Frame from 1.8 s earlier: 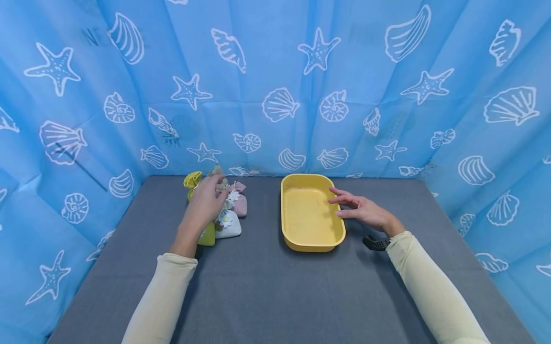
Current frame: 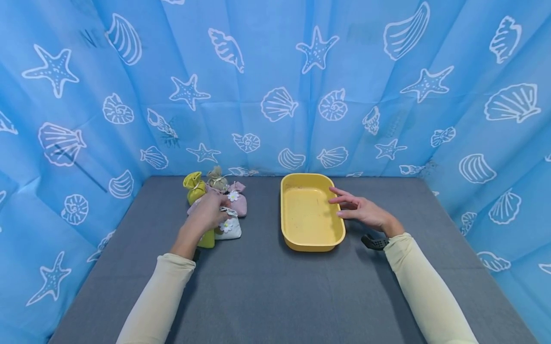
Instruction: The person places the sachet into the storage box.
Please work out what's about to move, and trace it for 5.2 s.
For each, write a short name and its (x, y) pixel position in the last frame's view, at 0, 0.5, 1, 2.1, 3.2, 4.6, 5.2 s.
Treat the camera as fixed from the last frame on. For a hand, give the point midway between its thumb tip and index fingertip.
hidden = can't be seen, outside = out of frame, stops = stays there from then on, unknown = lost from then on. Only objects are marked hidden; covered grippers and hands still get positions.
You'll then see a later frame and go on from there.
white sachet with daisy: (229, 226) (233, 218) (245, 193) (290, 174) (316, 181) stops
left hand: (236, 214) (239, 206) (245, 178) (295, 157) (324, 166) (320, 162) (292, 158)

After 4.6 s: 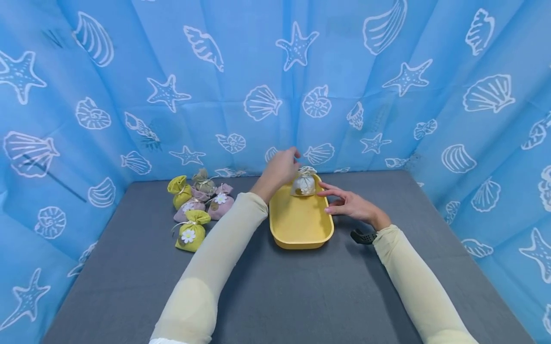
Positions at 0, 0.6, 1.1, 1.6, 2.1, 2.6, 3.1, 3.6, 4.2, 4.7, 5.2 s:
pink sachet with daisy: (221, 203) (221, 203) (221, 203) (221, 203) (225, 210) (225, 211) (229, 200) (239, 184) (262, 179) (287, 179) (300, 185)
left hand: (306, 160) (277, 158) (245, 168) (237, 185) (232, 190) (231, 198) (230, 188) (238, 173) (265, 161) (293, 162) (307, 170)

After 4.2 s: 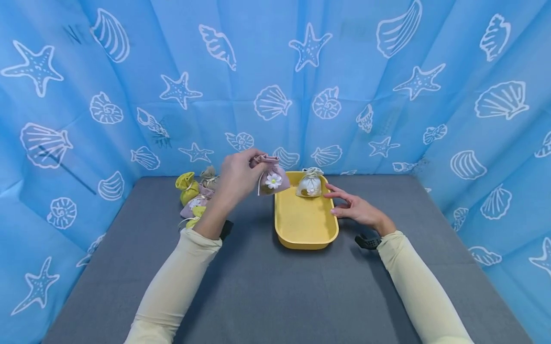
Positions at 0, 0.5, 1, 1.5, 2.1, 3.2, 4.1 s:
pink sachet with daisy: (273, 178) (296, 179) (308, 186) (313, 197) stops
left hand: (274, 161) (302, 162) (315, 171) (321, 185) (324, 189) (297, 173) (227, 182)

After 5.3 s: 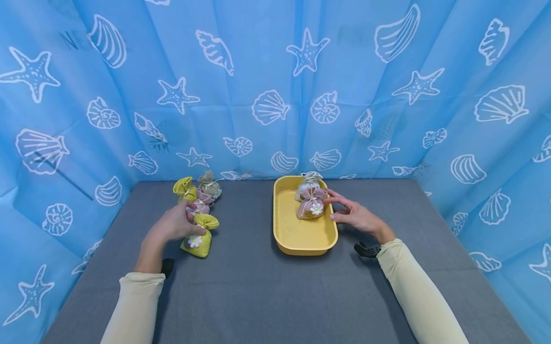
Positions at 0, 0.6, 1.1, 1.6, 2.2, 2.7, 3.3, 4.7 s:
yellow sachet with daisy: (198, 240) (199, 245) (211, 236) (229, 210) (262, 201) (289, 190) (309, 199) (317, 222)
left hand: (206, 222) (211, 236) (216, 227) (231, 202) (264, 187) (292, 179) (314, 188) (324, 206)

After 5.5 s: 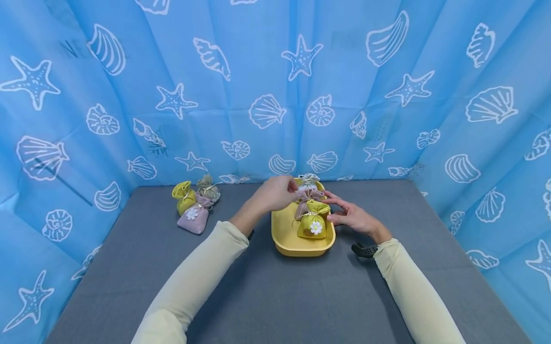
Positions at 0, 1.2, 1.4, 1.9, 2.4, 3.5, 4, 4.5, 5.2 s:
pink sachet with daisy: (194, 217) (194, 217) (194, 217) (194, 217) (194, 217) (201, 224) (205, 215) (216, 195) (249, 175)
left hand: (303, 194) (205, 173) (192, 178) (184, 195) (198, 198) (209, 214) (208, 208) (219, 186) (253, 164)

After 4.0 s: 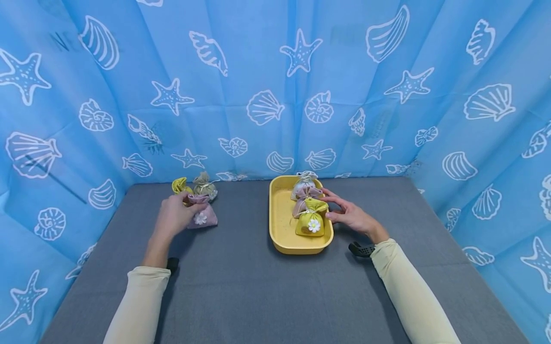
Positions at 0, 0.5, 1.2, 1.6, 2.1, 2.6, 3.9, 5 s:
pink sachet with daisy: (202, 214) (213, 194) (247, 173) (267, 168) (284, 173) (288, 178) (288, 191) (292, 193)
left hand: (206, 206) (216, 184) (251, 161) (272, 154) (291, 162) (294, 168) (297, 180) (299, 177)

